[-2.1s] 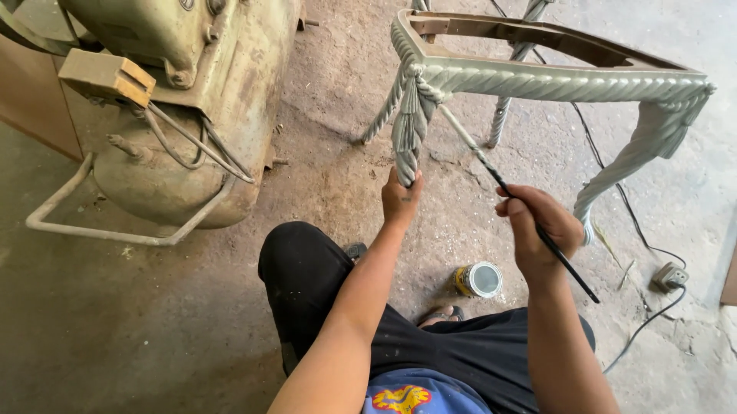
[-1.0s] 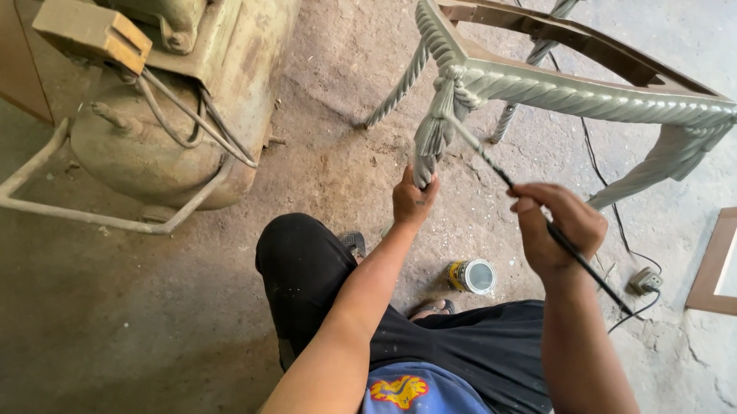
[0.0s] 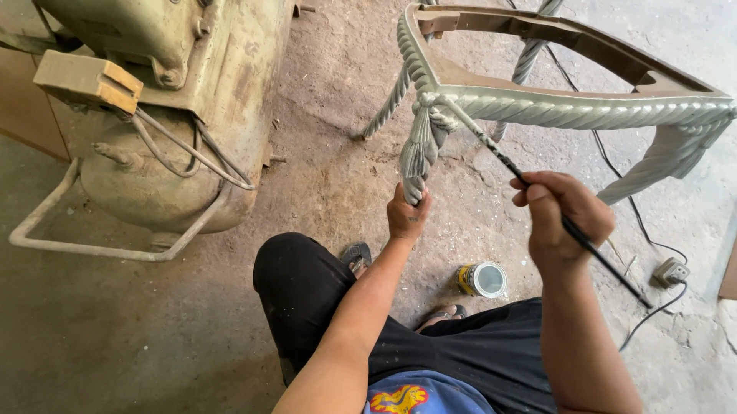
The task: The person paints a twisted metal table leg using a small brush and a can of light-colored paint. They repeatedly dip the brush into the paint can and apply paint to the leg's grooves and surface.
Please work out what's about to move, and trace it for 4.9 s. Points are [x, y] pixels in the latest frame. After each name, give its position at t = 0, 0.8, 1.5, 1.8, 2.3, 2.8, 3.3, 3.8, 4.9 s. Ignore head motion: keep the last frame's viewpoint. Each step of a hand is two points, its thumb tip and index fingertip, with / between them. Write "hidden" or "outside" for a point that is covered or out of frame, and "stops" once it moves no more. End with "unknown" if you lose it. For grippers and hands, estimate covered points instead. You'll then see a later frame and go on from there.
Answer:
thin black-handled paintbrush: [544, 200] [545, 208] [538, 209] [538, 209] [520, 222] [502, 233] [509, 236] [523, 238] [496, 242]
right hand: [538, 184]/[525, 179] [536, 195]/[522, 186] [530, 191]/[515, 182] [524, 189]/[506, 183] [516, 203]/[503, 199] [493, 220]/[482, 219] [503, 217]/[489, 217] [522, 222]/[507, 219] [492, 224]/[482, 224]

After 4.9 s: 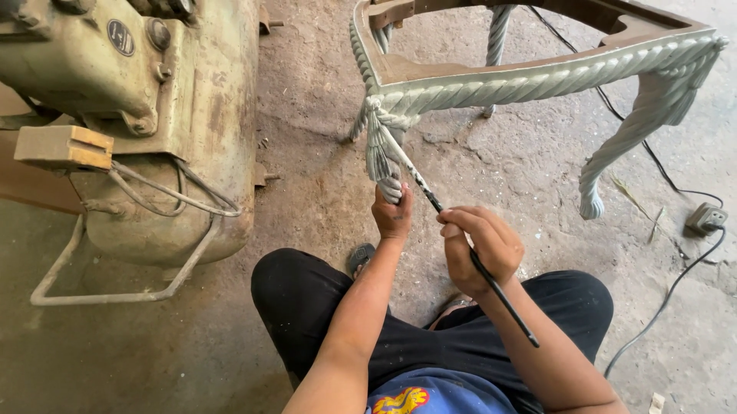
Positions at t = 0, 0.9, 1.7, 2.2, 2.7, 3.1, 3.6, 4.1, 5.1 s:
thin black-handled paintbrush: [458, 235] [496, 214] [567, 213] [516, 251] [515, 254] [546, 240] [497, 195] [494, 200] [504, 200]
gray table frame with twisted legs: [530, 80] [527, 79] [515, 66] [352, 132] [368, 131] [496, 82] [525, 54] [523, 64] [522, 70]
right hand: [451, 217]/[441, 219] [492, 206]/[480, 202] [554, 206]/[545, 203] [507, 247]/[507, 245] [510, 253]/[506, 255] [545, 238]/[540, 233] [508, 206]/[501, 195] [509, 211]/[497, 202] [515, 207]/[499, 197]

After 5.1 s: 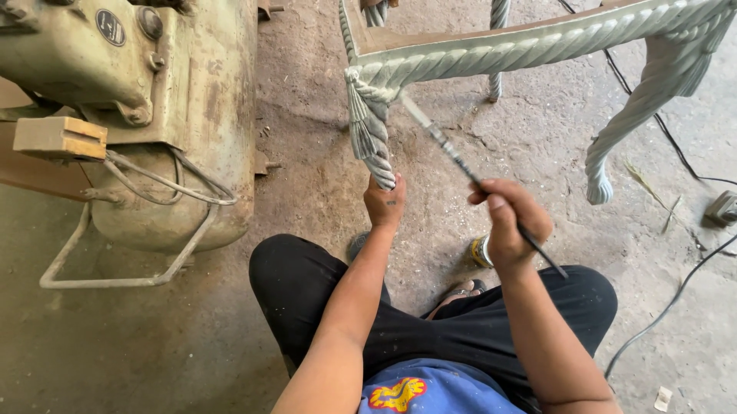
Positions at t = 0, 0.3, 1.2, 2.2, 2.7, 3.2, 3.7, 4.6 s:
thin black-handled paintbrush: [484, 189] [492, 181] [472, 189] [468, 183] [455, 180] [449, 188] [487, 165] [483, 169]
gray table frame with twisted legs: [518, 52] [518, 50] [524, 42] [529, 41] [532, 38] [529, 41] stops
right hand: [495, 196]/[480, 186] [506, 189]/[493, 180] [485, 199]/[475, 190] [475, 184]/[461, 175] [460, 179]/[447, 171] [452, 185]/[441, 180] [493, 165]/[478, 157] [483, 168]/[464, 158]

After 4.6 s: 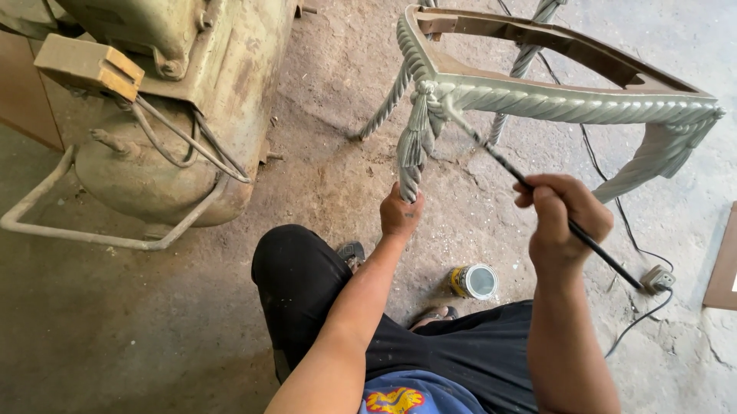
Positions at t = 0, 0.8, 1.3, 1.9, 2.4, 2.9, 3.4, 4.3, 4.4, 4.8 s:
thin black-handled paintbrush: [539, 197] [465, 243] [472, 224] [450, 247] [454, 232] [479, 228] [469, 258] [467, 249] [461, 245] [472, 254]
gray table frame with twisted legs: [557, 105] [554, 100] [549, 93] [547, 92] [548, 90] [552, 89] [549, 89] [553, 93] stops
right hand: [539, 196]/[523, 184] [466, 238]/[450, 239] [481, 228]/[466, 228] [453, 244]/[442, 246] [461, 235]/[448, 235] [481, 219]/[466, 220] [474, 258]/[459, 255] [472, 247]/[458, 247] [463, 239]/[452, 240] [476, 246]/[459, 245]

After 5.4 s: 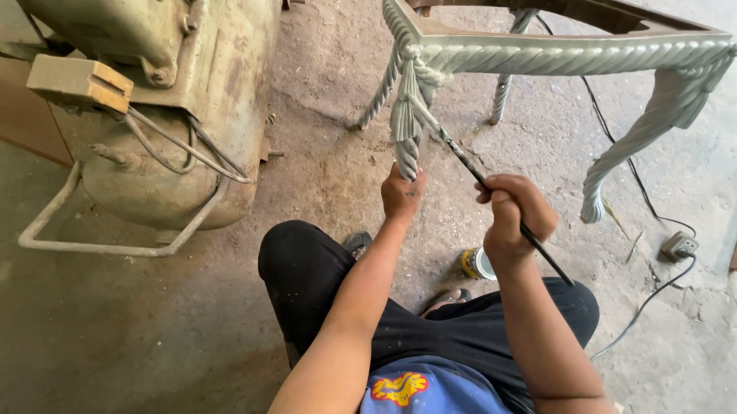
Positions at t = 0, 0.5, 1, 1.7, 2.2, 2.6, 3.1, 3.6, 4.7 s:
thin black-handled paintbrush: [489, 191] [565, 240] [558, 271] [509, 264] [516, 257] [506, 246] [505, 243] [528, 197] [531, 136]
gray table frame with twisted legs: [553, 58] [545, 53] [393, 117] [388, 101] [381, 116] [380, 117] [390, 111] [524, 49] [542, 35]
small open yellow paint can: [478, 263] [478, 263] [478, 263] [482, 252] [484, 249] [483, 227] stops
left hand: [422, 169]/[413, 175] [420, 161]/[409, 158] [417, 150]/[409, 148] [417, 170]/[399, 160] [411, 180]/[397, 171] [410, 179]/[397, 170] [414, 176]/[400, 172] [417, 175]/[401, 175] [414, 178]/[400, 183]
right hand: [498, 193]/[480, 185] [563, 231]/[554, 235] [551, 268]/[540, 268] [509, 251]/[505, 255] [507, 247]/[523, 249] [502, 234]/[504, 242] [506, 235]/[502, 235] [532, 201]/[524, 188] [525, 129]/[511, 119]

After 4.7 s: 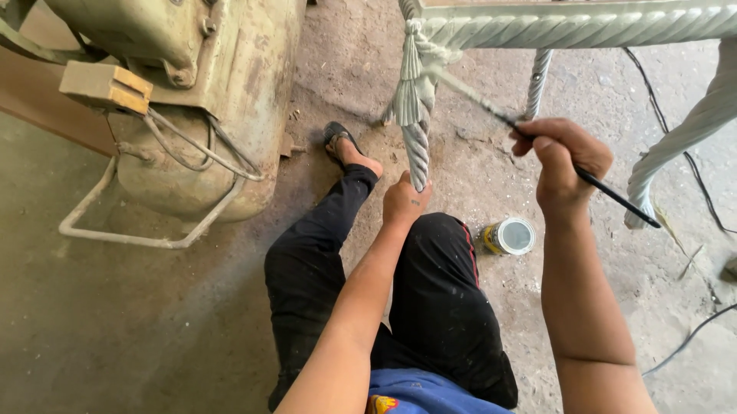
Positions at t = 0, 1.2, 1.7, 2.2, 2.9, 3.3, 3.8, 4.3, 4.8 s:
thin black-handled paintbrush: [544, 147] [536, 173] [527, 193] [526, 181] [517, 167] [522, 143] [521, 140] [508, 139] [547, 155]
gray table frame with twisted legs: [576, 28] [572, 30] [575, 31] [567, 30] [559, 31] [556, 29] [541, 40] [540, 36] outside
left hand: [430, 182]/[416, 187] [431, 183]/[415, 184] [430, 184]/[415, 188] [428, 184]/[414, 186] [425, 183]/[412, 187] [423, 180]/[412, 187] [420, 186]/[408, 188] [419, 183]/[408, 184] [416, 163]/[406, 165]
right hand: [538, 139]/[522, 128] [521, 170]/[505, 159] [520, 192]/[506, 179] [521, 177]/[505, 164] [518, 170]/[507, 157] [531, 152]/[518, 135] [527, 143]/[514, 132] [518, 143]/[506, 135] [553, 153]/[547, 145]

